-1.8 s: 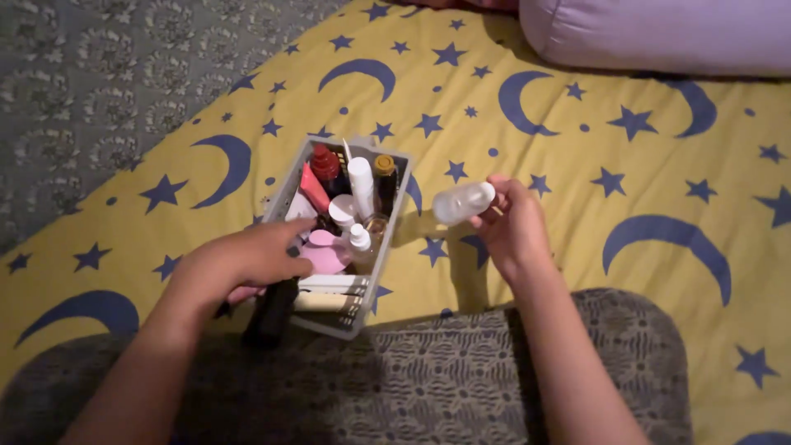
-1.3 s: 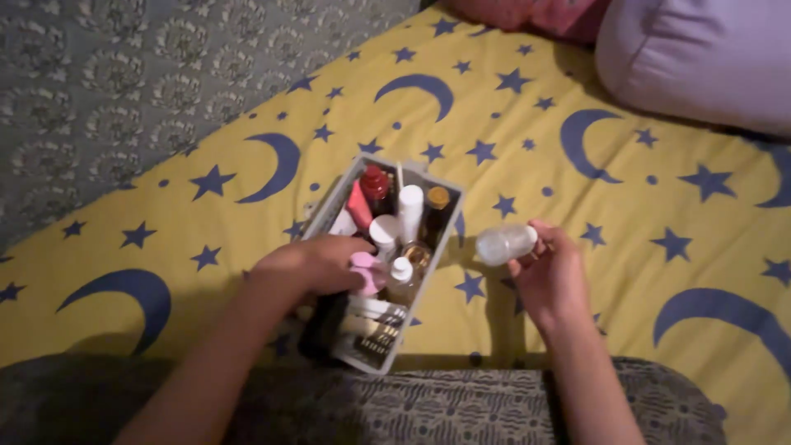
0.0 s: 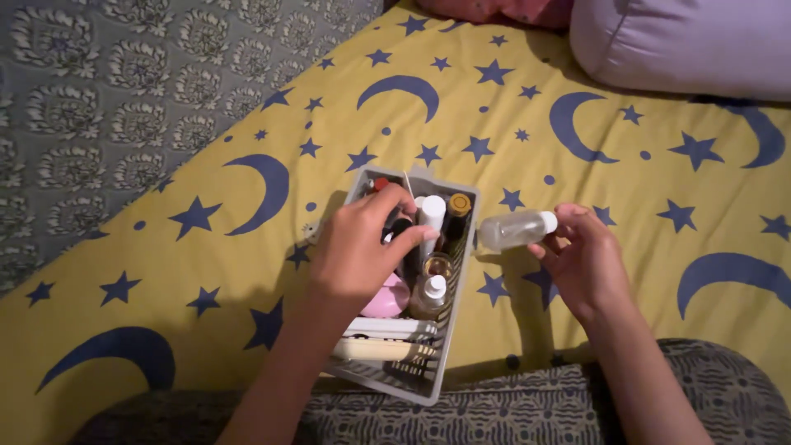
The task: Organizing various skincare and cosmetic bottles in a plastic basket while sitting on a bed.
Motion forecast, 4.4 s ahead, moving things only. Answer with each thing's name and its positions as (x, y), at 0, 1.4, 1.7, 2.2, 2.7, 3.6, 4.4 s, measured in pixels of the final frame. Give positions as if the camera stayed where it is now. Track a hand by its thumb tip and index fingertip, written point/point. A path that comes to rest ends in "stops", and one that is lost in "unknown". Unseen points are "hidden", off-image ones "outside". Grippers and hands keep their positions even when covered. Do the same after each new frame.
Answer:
clear bottle with white cap: (517, 230) (507, 227) (513, 237) (520, 238) (517, 242) (416, 333) hidden
black bottle with black cap: (407, 247) (404, 264) stops
black bottle with pink label: hidden (365, 273) (383, 292) hidden hidden (288, 323) (276, 319)
white remote control: (389, 329) (389, 329) (389, 329) (389, 329) (421, 324) (343, 290) (334, 297)
cream remote control: (381, 351) (381, 351) (381, 351) (381, 351) (411, 342) (347, 334) (334, 345)
left hand: (431, 227)/(406, 210) (351, 221)/(356, 208) (378, 250)/(381, 231) (401, 329)/(398, 302) (388, 359)/(395, 329) (339, 355)/(327, 295) (320, 322)/(319, 290)
right hand: (567, 212)/(563, 212) (558, 209)/(558, 211) (558, 214)/(559, 212) (565, 208)/(562, 205) (561, 217)/(560, 211) (433, 343)/(439, 324) (346, 366)/(340, 325)

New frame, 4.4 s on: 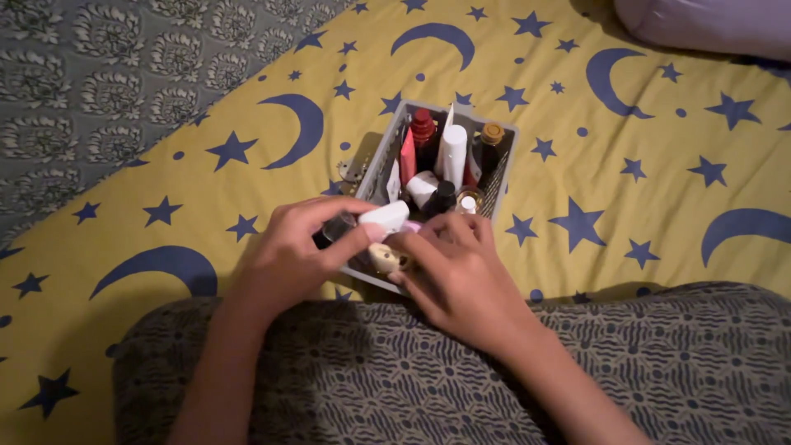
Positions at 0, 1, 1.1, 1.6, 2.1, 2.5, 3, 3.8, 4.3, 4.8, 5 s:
black bottle with pink label: (334, 231) (365, 248) (351, 232) (352, 243) (353, 253) (376, 252) stops
white remote control: (384, 219) (406, 269) stops
cream remote control: (387, 258) (450, 277) (448, 278) (450, 281) (460, 287) stops
small white jar: (423, 188) (423, 188) (423, 188) (423, 188) (423, 188) (423, 188) (423, 188) (423, 188) (432, 193) (441, 197) (423, 181)
left hand: (376, 235)/(372, 211) (406, 253)/(411, 228) (390, 236)/(391, 219) (309, 187)/(331, 198) (375, 241)/(378, 227) (383, 198)/(375, 189) (406, 179)/(395, 183) (433, 192)/(431, 179) (434, 211)/(433, 202) (419, 204)/(415, 195) (411, 204)/(397, 187)
right hand: (396, 278)/(394, 240) (468, 287)/(470, 261) (464, 290)/(463, 261) (466, 287)/(466, 264) (506, 247)/(492, 239) (498, 208)/(496, 190) (485, 187)/(480, 164) (497, 139)/(477, 99) (486, 147)/(497, 118) (499, 140)/(500, 111) (505, 136)/(503, 112)

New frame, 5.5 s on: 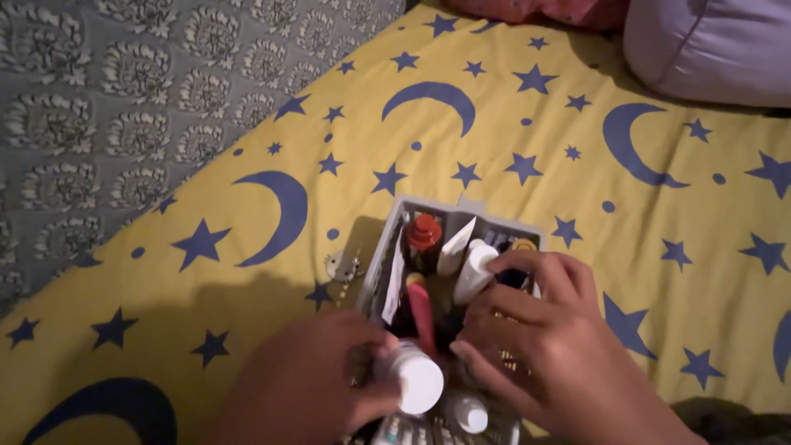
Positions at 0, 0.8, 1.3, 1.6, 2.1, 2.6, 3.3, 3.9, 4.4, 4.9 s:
black bottle with black cap: (454, 330) (454, 330) (454, 330) (454, 330) (454, 330) (454, 330) (468, 319) (481, 310) (497, 279) (485, 279)
small white jar: (412, 377) (405, 384) (401, 389) (401, 389) (401, 389) (417, 363) (431, 318) (437, 311) (430, 326) (439, 325)
coral pink tube: (420, 311) (436, 275) (444, 257) (424, 263) (416, 264) stops
white tube with white cap: (476, 272) (471, 263) (476, 298) (473, 298) (468, 262) (479, 269) (476, 294) (495, 279) (482, 265) (479, 256)
left hand: (400, 398)/(384, 348) (449, 360)/(441, 336) (445, 257)/(430, 256) (425, 265)/(416, 241) (380, 390)/(359, 327) (412, 369)/(416, 335) (434, 355)/(440, 294) (435, 340)/(447, 290) (428, 357)/(435, 309) (440, 365)/(439, 310)
right hand: (463, 355)/(470, 333) (512, 299)/(508, 269) (517, 302)/(509, 273) (515, 321)/(504, 288) (500, 269)/(488, 242) (477, 319)/(483, 275) (500, 331)/(484, 303) (489, 339)/(497, 302) (512, 288)/(523, 248) (488, 285)/(510, 271)

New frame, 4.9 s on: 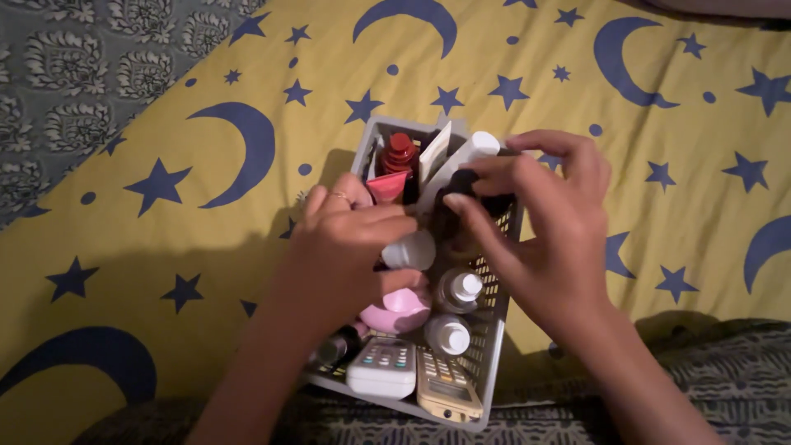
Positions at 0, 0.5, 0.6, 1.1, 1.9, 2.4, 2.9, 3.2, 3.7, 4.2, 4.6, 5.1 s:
black bottle with black cap: (455, 201) (439, 216) (439, 218) (339, 284) (326, 303) (324, 300) (341, 274) (409, 205) (382, 206) (454, 183) (437, 195) (410, 196)
white tube with white cap: (455, 169) (455, 169) (455, 169) (455, 169) (455, 169) (455, 169) (455, 169) (455, 169) (454, 175) (506, 128) (498, 130) (469, 150)
left hand: (413, 292)/(409, 237) (353, 289)/(343, 249) (333, 305)/(326, 279) (284, 335)/(287, 314) (308, 324)/(277, 309) (303, 321)/(273, 310) (325, 298)/(291, 275) (404, 217)/(372, 193) (368, 207)/(339, 189) (457, 185)/(436, 156) (444, 192)/(428, 170) (419, 204)/(396, 199)
right hand: (456, 205)/(478, 187) (456, 216)/(472, 199) (457, 215)/(478, 198) (354, 291)/(363, 259) (432, 274)/(430, 235) (395, 253)/(419, 223) (523, 201)/(528, 184) (528, 191)/(532, 147) (493, 171)/(483, 131) (539, 120)/(521, 78) (545, 114)/(513, 74) (514, 121)/(482, 85)

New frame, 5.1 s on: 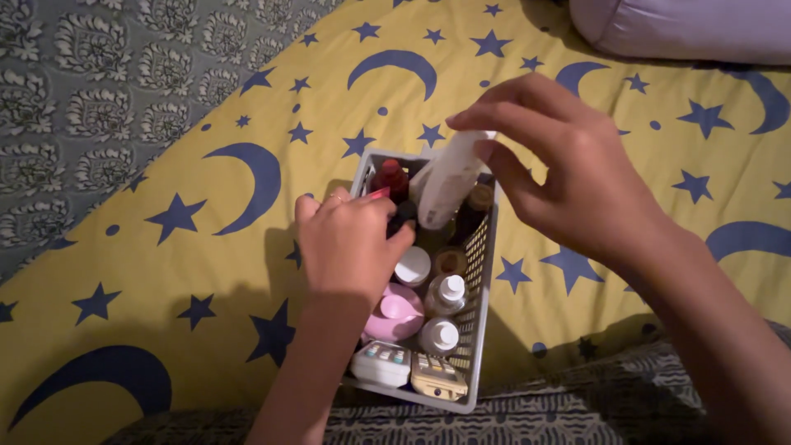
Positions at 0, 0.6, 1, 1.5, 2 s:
black bottle with black cap: (402, 222) (390, 242) (396, 231) stops
white tube with white cap: (451, 177) (430, 208) stops
left hand: (410, 227)/(389, 223) (398, 234)/(383, 223) (333, 242)/(324, 236) (301, 389)/(289, 371) (204, 343)/(197, 297)
right hand: (486, 151)/(458, 123) (445, 229)/(427, 202) (478, 219)/(504, 210) (512, 328)/(506, 311) (577, 342)/(566, 300)

